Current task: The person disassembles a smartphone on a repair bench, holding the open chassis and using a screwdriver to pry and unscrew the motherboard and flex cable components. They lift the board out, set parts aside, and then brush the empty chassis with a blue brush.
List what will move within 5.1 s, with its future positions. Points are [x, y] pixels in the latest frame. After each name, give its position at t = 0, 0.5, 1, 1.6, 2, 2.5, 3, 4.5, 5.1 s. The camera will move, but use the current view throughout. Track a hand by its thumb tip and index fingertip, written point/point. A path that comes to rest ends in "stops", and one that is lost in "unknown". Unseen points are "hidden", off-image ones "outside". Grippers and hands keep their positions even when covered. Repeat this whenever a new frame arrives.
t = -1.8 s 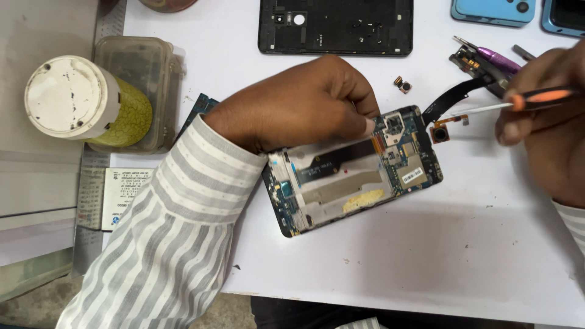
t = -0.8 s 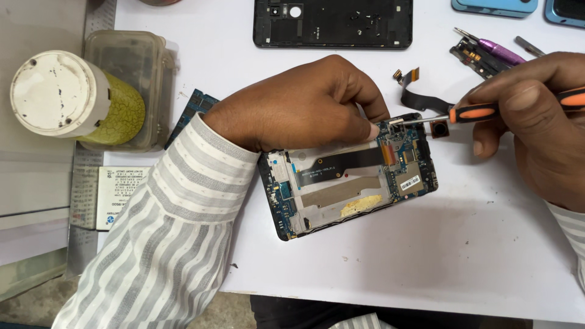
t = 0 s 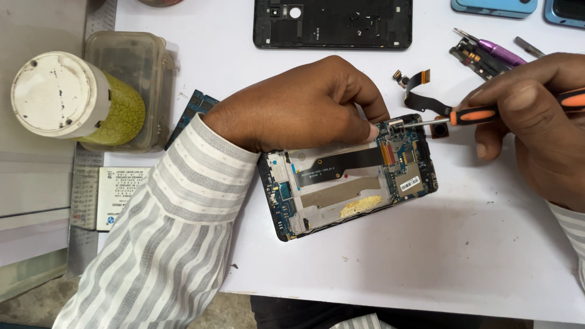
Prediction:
open smartphone chassis: [347, 177] [352, 172] [354, 168] [354, 168] [354, 167] [353, 168] [351, 169] stops
orange and black screwdriver: [494, 113] [558, 128] [497, 103] [496, 105] [495, 107] [493, 107] [499, 104] [493, 104] [492, 101]
left hand: [370, 135]/[380, 135] [359, 130]/[383, 133] [355, 122]/[385, 122] [361, 123]/[384, 120] [363, 123]/[384, 120] [363, 124]/[384, 119] [356, 124]/[385, 123] stops
right hand: [516, 96]/[489, 106] [573, 80]/[530, 99] [509, 98]/[503, 94] [508, 100]/[502, 92] [502, 108]/[501, 91] [506, 104]/[497, 99] [515, 93]/[501, 98] [513, 99]/[497, 90] [514, 95]/[496, 86]

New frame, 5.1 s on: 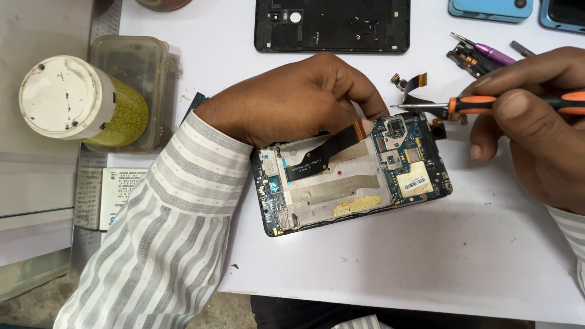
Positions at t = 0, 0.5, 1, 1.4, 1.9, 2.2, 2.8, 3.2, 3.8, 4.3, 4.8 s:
open smartphone chassis: [350, 175] [340, 201] [351, 220] [338, 219] [329, 224] [341, 212] [364, 215] [368, 212] [358, 174] [350, 191] [349, 197]
orange and black screwdriver: [493, 104] [503, 97] outside [505, 131] [439, 147] [472, 98] outside outside [545, 88] [526, 123] [526, 132]
left hand: [355, 128]/[382, 126] [366, 170]/[383, 146] [372, 181]/[432, 125] [362, 180]/[418, 139] [352, 199]/[376, 188] [364, 187]/[385, 178] [386, 189]/[406, 180] [389, 186]/[410, 176] [372, 141]/[386, 125] [356, 158]/[365, 153] [354, 150]/[355, 149]
right hand: [515, 98]/[497, 89] [525, 87]/[501, 91] [526, 84]/[510, 88] [447, 131]/[448, 122] [433, 155]/[424, 135] [440, 114]/[441, 106] outside outside outside/[533, 86] [520, 109]/[513, 112] [503, 120]/[495, 134]

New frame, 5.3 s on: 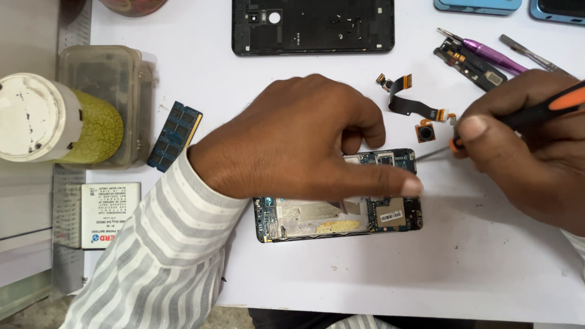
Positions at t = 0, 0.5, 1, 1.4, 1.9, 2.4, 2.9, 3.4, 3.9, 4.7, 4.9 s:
open smartphone chassis: [338, 199] [342, 199] [357, 178] [366, 177] [379, 164] stops
orange and black screwdriver: [514, 122] [517, 116] [514, 115] [495, 138] [508, 126] [504, 132] [499, 139] [497, 129] [494, 127] [483, 145] [483, 143]
square rear camera module: [425, 133] [425, 133] [429, 130] [433, 126] [445, 112] stops
left hand: [408, 195]/[349, 162] [347, 253]/[378, 147] [350, 215]/[379, 130] [366, 220]/[383, 130] [385, 205]/[401, 119] [386, 207]/[401, 118] [385, 204]/[400, 120] [385, 202]/[403, 117] stops
right hand: [477, 121]/[475, 131] [481, 116]/[480, 123] [477, 113]/[477, 125] [453, 157]/[454, 146] [459, 138]/[473, 127] [452, 143]/[462, 142] [444, 155]/[456, 140] [444, 149]/[457, 127] [447, 155]/[471, 106] [433, 168]/[435, 134] [444, 162]/[438, 119]

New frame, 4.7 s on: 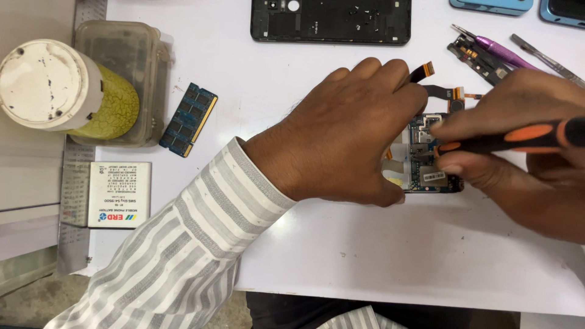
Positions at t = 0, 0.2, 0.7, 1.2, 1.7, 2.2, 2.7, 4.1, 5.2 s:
open smartphone chassis: [386, 156] [385, 156] [387, 156] [382, 157] [372, 151] [372, 151] [371, 151] [363, 153] [365, 152]
orange and black screwdriver: [490, 143] [491, 140] [497, 132] [556, 110] [529, 106] [494, 131] [488, 140] [513, 119] [517, 155]
left hand: [388, 195]/[411, 111] [387, 195]/[409, 113] [388, 196]/[412, 110] [386, 196]/[407, 112] [375, 193]/[400, 110] [376, 193]/[399, 110] [374, 191]/[398, 109] [367, 193]/[392, 113] [367, 193]/[394, 109]
right hand: [440, 164]/[443, 131] [452, 158]/[449, 115] [438, 157]/[462, 133] [523, 106]/[522, 98] [523, 93]/[501, 106] [455, 147]/[446, 151] [447, 163]/[466, 177] [473, 124]/[462, 146] [461, 177]/[457, 162]

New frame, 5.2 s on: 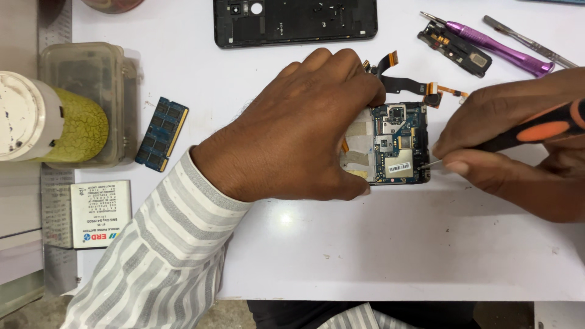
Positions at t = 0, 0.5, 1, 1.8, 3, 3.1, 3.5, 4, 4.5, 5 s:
orange and black screwdriver: [504, 141] [488, 159] [484, 158] [479, 131] [504, 79] [501, 80] [496, 80] [486, 89] [483, 92] [503, 77]
left hand: [354, 190]/[373, 104] [354, 190]/[371, 106] [351, 188]/[368, 106] [354, 191]/[371, 106] [333, 100]/[338, 76] [337, 105]/[341, 77] [320, 81]/[341, 77] [303, 91]/[338, 81] stops
right hand: [449, 167]/[444, 152] [443, 191]/[433, 165] [448, 187]/[429, 172] [436, 171]/[436, 150] [453, 91]/[459, 102] [450, 92]/[457, 104] [448, 88]/[450, 89] [442, 104]/[438, 90] [437, 108]/[435, 90] [456, 82]/[453, 84]

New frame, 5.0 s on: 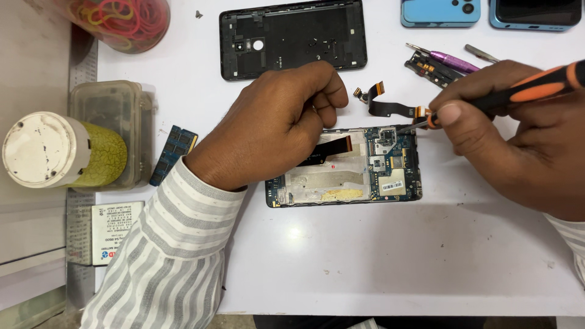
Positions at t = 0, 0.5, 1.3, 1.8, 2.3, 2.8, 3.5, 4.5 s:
open smartphone chassis: [344, 167] [344, 167] [343, 164] [353, 166] [359, 167] [352, 175] stops
orange and black screwdriver: [492, 101] [493, 98] [501, 105] [541, 136] [473, 215] [464, 220] [453, 225] [456, 221]
left hand: [304, 117]/[337, 107] [305, 116]/[336, 106] [391, 176]/[352, 130] [374, 210]/[362, 127] [376, 210]/[366, 132] [372, 221]/[362, 140] stops
right hand: [448, 106]/[446, 106] [450, 102]/[448, 109] [460, 109]/[458, 106] [479, 125]/[486, 106] [430, 192]/[442, 168] [420, 196]/[433, 178] [414, 200]/[423, 181] [414, 198]/[428, 181]

